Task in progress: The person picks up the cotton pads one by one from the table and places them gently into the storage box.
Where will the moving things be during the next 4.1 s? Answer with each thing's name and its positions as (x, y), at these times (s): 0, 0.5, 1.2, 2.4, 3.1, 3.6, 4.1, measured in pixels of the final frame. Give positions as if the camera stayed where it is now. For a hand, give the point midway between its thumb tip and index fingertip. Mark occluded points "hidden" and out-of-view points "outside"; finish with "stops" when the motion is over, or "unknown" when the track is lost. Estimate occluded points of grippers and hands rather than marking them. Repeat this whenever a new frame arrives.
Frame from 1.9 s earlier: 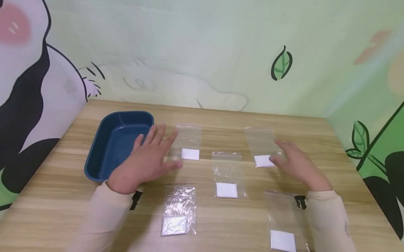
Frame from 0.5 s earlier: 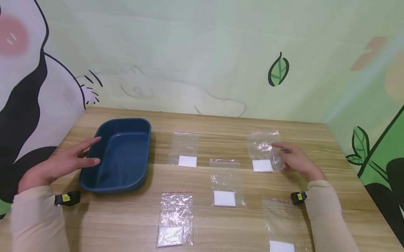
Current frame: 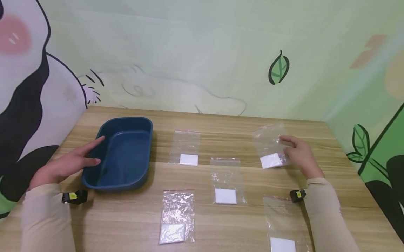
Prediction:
blue plastic storage box: (120, 153) (120, 153) (127, 149) (132, 143) (135, 144) (134, 145) hidden
clear zip bag with cotton pad: (271, 147) (275, 144) (273, 137) (239, 128) (181, 124) (156, 132) (137, 139)
left hand: (108, 147) (108, 146) (112, 137) (123, 147) stops
right hand: (274, 142) (279, 137) (279, 130) (250, 119) (196, 114) (169, 124) (145, 129)

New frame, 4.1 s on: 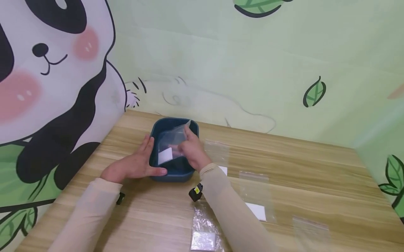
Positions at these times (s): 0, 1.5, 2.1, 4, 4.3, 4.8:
clear zip bag with cotton pad: (172, 144) (172, 153) stops
right hand: (179, 135) (183, 129) (211, 132) (305, 219) (303, 223) (304, 213)

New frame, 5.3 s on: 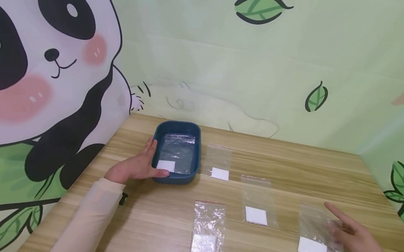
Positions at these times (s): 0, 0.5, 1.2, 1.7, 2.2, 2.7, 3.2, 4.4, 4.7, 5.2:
clear zip bag with cotton pad: (318, 230) (318, 228) (322, 209) (300, 189) (270, 173) (247, 161) (233, 155) (209, 148) (200, 144) (185, 143)
right hand: (312, 207) (312, 213) (320, 187) (299, 171) (270, 161) (248, 151) (236, 147) (216, 140) (207, 136) (192, 135)

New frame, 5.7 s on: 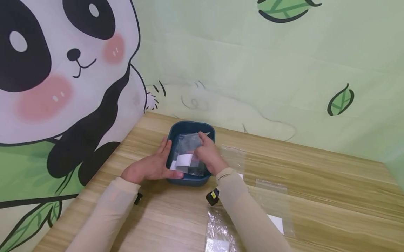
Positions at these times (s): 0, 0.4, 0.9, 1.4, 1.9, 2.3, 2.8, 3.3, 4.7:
right hand: (196, 141) (192, 144) (190, 147) (189, 148) (189, 147) (192, 143) (216, 147) (258, 162) (278, 187)

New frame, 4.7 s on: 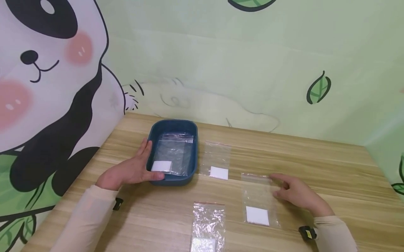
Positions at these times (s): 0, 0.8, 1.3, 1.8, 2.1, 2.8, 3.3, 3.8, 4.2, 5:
clear zip bag with cotton pad: (259, 200) (263, 206) (259, 194) (252, 190) (256, 191) (258, 181) (265, 171) (268, 174) (272, 167) (256, 153)
right hand: (263, 179) (264, 183) (268, 175) (252, 176) (254, 178) (257, 170) (262, 162) (270, 162) (268, 158) (257, 145)

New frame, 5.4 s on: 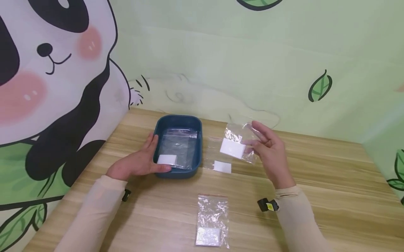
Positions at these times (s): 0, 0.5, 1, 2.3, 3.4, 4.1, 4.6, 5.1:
clear zip bag with cotton pad: (240, 140) (213, 137) (184, 138) (177, 148) stops
right hand: (246, 132) (221, 129) (192, 131) (180, 136) (181, 137) (232, 152) (226, 160) (227, 161)

